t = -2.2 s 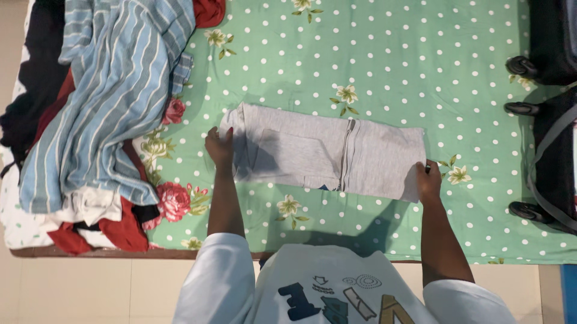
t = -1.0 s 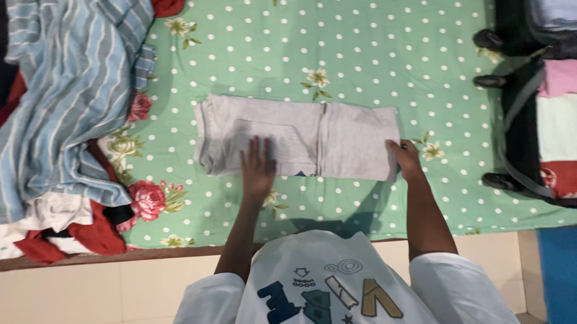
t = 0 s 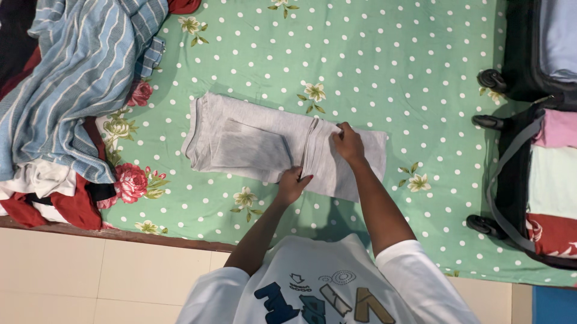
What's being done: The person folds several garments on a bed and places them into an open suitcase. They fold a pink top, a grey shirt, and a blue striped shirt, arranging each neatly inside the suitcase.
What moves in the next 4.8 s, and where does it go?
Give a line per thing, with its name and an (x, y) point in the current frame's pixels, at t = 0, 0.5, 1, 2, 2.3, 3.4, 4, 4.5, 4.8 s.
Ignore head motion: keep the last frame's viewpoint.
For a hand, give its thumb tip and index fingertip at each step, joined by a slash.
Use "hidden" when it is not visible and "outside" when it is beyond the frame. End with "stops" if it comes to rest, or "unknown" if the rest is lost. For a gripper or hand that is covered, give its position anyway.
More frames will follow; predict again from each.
grey polo shirt: (287, 147) (282, 147) (282, 145) (289, 151) (285, 155) (240, 134) (228, 137) (233, 136) (221, 132)
left hand: (311, 177)/(300, 179) (299, 175)/(295, 173) (307, 157)/(295, 151) (320, 156)/(320, 129) (319, 161)/(313, 136) (262, 153)/(271, 143) (198, 142)/(201, 129) (190, 145)/(201, 145) (205, 173)/(211, 170)
right hand: (332, 134)/(338, 126) (321, 129)/(325, 121) (352, 148)/(361, 131) (371, 169)/(372, 165) (370, 174)/(372, 166) (262, 135)/(278, 105) (234, 141)/(239, 117) (229, 154)/(234, 133) (232, 139)/(236, 121)

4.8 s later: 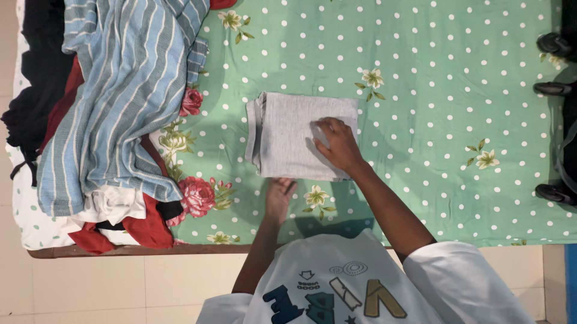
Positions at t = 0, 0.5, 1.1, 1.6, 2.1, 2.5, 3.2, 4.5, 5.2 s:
grey polo shirt: (302, 136) (300, 134) (305, 134) (306, 142) (303, 125) (310, 135) (310, 145) (308, 143) (305, 156)
left hand: (278, 179)/(281, 175) (324, 172)/(325, 169) (305, 177)/(308, 174) (289, 175)/(292, 181) (285, 130)/(305, 122) (257, 128)/(281, 122) (291, 170)/(285, 168) (292, 119)/(289, 110) (303, 156)/(298, 134)
right hand: (315, 142)/(316, 122) (336, 172)/(333, 160) (341, 164)/(342, 159) (338, 151)/(339, 142) (338, 162)/(337, 140) (338, 185)/(311, 174) (348, 159)/(355, 151) (315, 114)/(314, 105) (316, 148)/(315, 127)

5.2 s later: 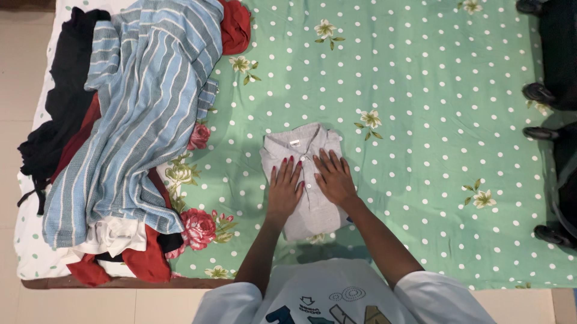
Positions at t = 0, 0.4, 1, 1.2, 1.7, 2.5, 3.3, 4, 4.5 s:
grey polo shirt: (305, 183) (304, 183) (325, 211) (351, 221) (502, 287) outside outside outside outside
left hand: (303, 183)/(298, 161) (285, 199)/(273, 187) (296, 211)/(293, 188) (315, 218)/(311, 191) (427, 261)/(427, 231) outside outside outside outside
right hand: (316, 175)/(314, 156) (334, 184)/(347, 165) (347, 213)/(347, 192) (372, 224)/(372, 202) (505, 295)/(504, 267) outside outside outside outside

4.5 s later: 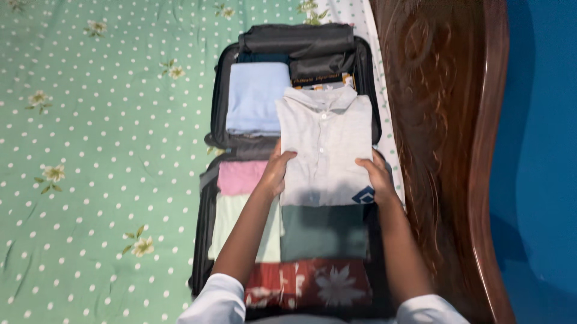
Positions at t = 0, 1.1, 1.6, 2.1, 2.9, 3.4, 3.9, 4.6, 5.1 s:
grey polo shirt: (325, 147) (310, 106) (312, 104) (309, 92) (309, 89) (309, 89) (309, 89) (309, 89) hidden
left hand: (295, 155)/(294, 133) (295, 119)/(275, 120) (295, 117)/(291, 116) (308, 118)/(300, 93) (290, 149)/(278, 133) (240, 254)/(230, 237) (175, 319)/(168, 296) outside outside
right hand: (359, 161)/(356, 147) (327, 112)/(338, 116) (331, 110)/(338, 107) (322, 105)/(332, 83) (315, 133)/(319, 120) (294, 231)/(293, 219) (216, 271)/(212, 260) (124, 292)/(122, 265) (90, 262)/(75, 240)

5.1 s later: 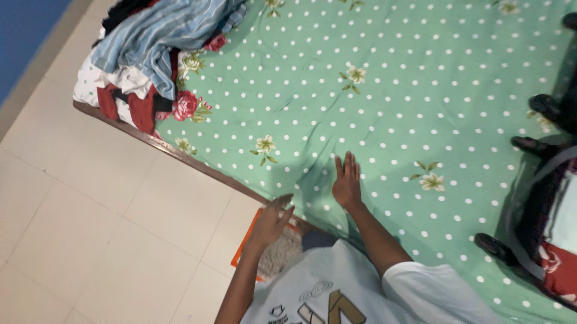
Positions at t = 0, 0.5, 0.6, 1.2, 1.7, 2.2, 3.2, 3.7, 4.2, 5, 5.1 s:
blue striped shirt: (162, 34) (162, 34) (162, 34) (162, 34) (171, 12) (186, 23) (276, 92) (283, 96) (285, 106) (319, 124) (319, 125)
left hand: (292, 206)/(289, 193) (265, 162)/(266, 154) (258, 154)/(260, 147) (189, 76)/(168, 56) (165, 62)/(157, 51) (225, 72)/(223, 72) (214, 100)/(215, 68) (220, 100)/(218, 94) (235, 140)/(233, 126) (259, 127)/(255, 114) (263, 126)/(259, 112)
right hand: (341, 181)/(339, 156) (304, 168)/(305, 144) (299, 167)/(300, 145) (278, 161)/(288, 141) (274, 152)/(288, 137) (222, 96)/(232, 88) (236, 148)/(254, 126) (295, 164)/(311, 142) (325, 182)/(334, 165) (373, 188)/(402, 163) (372, 191)/(402, 164)

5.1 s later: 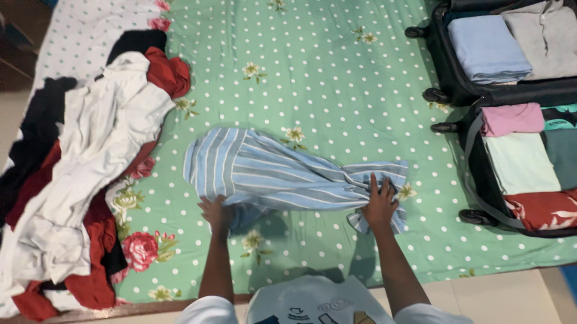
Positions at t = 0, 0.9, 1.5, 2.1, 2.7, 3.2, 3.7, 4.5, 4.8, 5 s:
blue striped shirt: (288, 177) (273, 169) (272, 189) (289, 168) (285, 142) (282, 139) (281, 153) (281, 156) (274, 160) (273, 160)
left hand: (233, 205)/(223, 194) (198, 194)/(194, 186) (184, 197)/(180, 189) (192, 126)/(192, 121) (224, 87)/(196, 63) (202, 202)/(191, 207) (184, 204)/(181, 199) (182, 217)/(181, 218) (192, 233)/(182, 235) (190, 231)/(173, 228)
right hand: (363, 208)/(374, 175) (348, 181)/(354, 166) (355, 188)/(353, 181) (378, 135)/(391, 125) (354, 99)/(369, 91) (372, 168)/(383, 167) (401, 174)/(400, 175) (410, 206)/(405, 207) (394, 223)/(396, 227) (385, 220)/(396, 210)

